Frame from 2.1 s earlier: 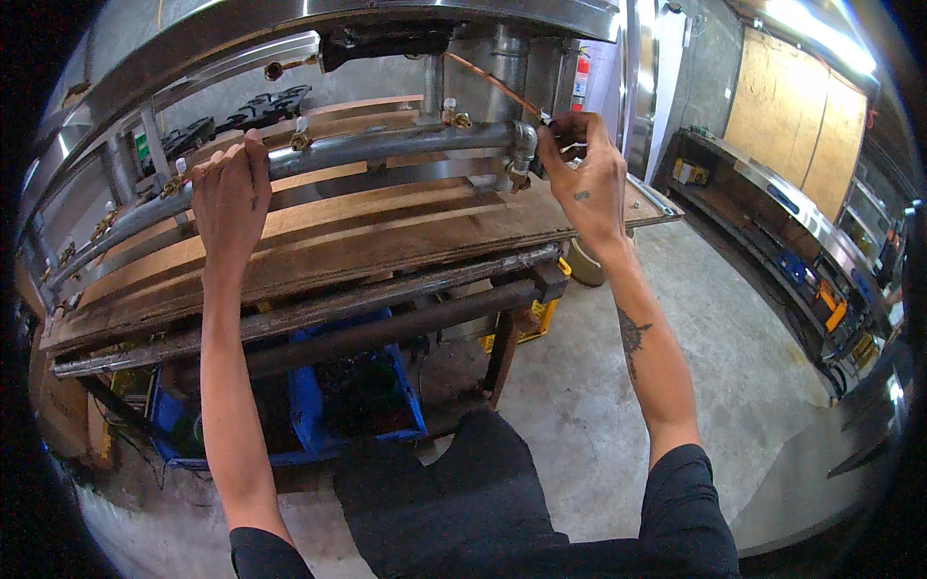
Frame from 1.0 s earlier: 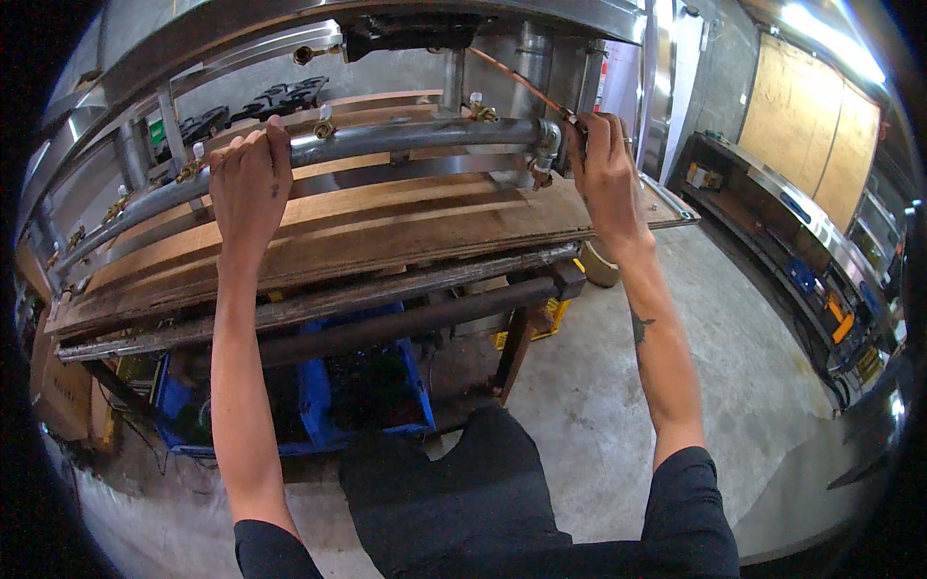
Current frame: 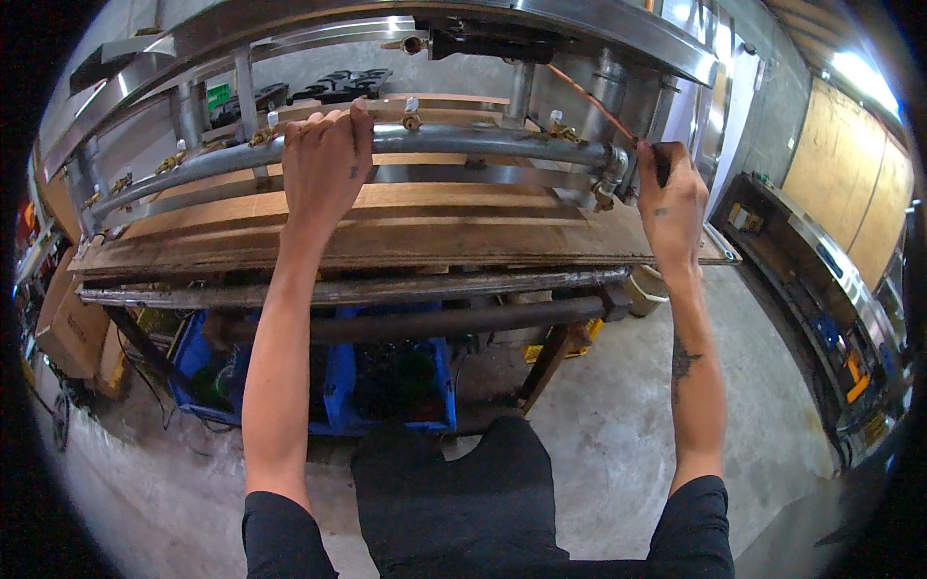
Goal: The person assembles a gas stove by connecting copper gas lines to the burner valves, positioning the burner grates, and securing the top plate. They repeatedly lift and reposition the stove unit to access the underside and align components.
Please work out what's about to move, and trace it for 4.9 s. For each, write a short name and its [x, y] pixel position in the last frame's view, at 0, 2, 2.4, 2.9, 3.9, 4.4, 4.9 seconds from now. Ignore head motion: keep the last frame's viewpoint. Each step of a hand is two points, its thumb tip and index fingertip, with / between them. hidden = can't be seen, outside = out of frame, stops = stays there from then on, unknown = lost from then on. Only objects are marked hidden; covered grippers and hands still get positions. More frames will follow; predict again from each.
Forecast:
copper gas tube with brass nut: [419, 43] [405, 83] [402, 64] [411, 49] stops
left hand: [362, 110]/[352, 135] [382, 107]/[381, 137] [378, 104]/[376, 135] [375, 107]/[366, 127] [355, 113]/[344, 128] [353, 112]/[338, 137] [355, 106]/[341, 135]
right hand: [643, 145]/[658, 145] [444, 127]/[453, 109] [441, 90]/[444, 68] [491, 139]/[502, 118] [449, 201]/[452, 191] stops

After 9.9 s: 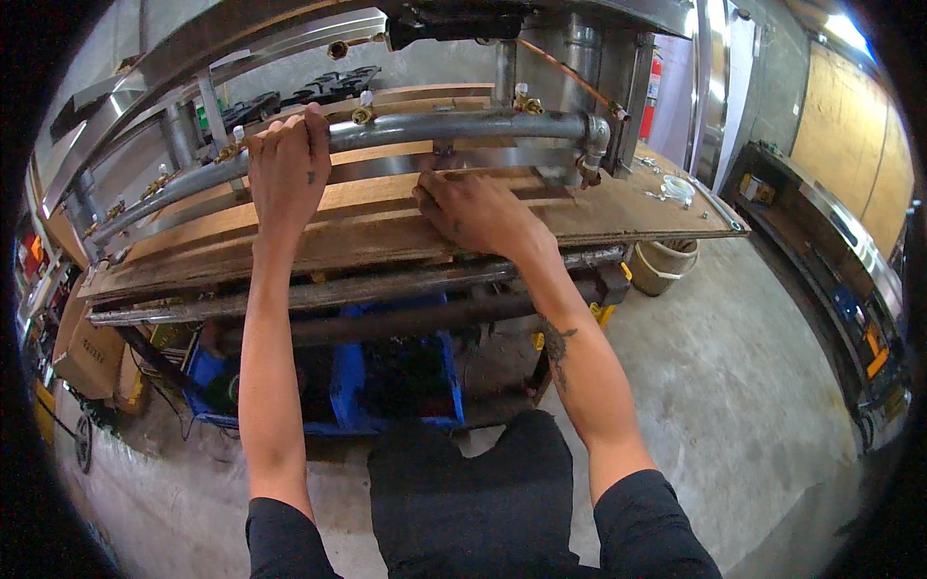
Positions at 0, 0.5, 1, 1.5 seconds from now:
right hand: [423, 198]/[427, 173] [423, 194]/[430, 180] [425, 195]/[433, 178] [606, 104]/[615, 82]

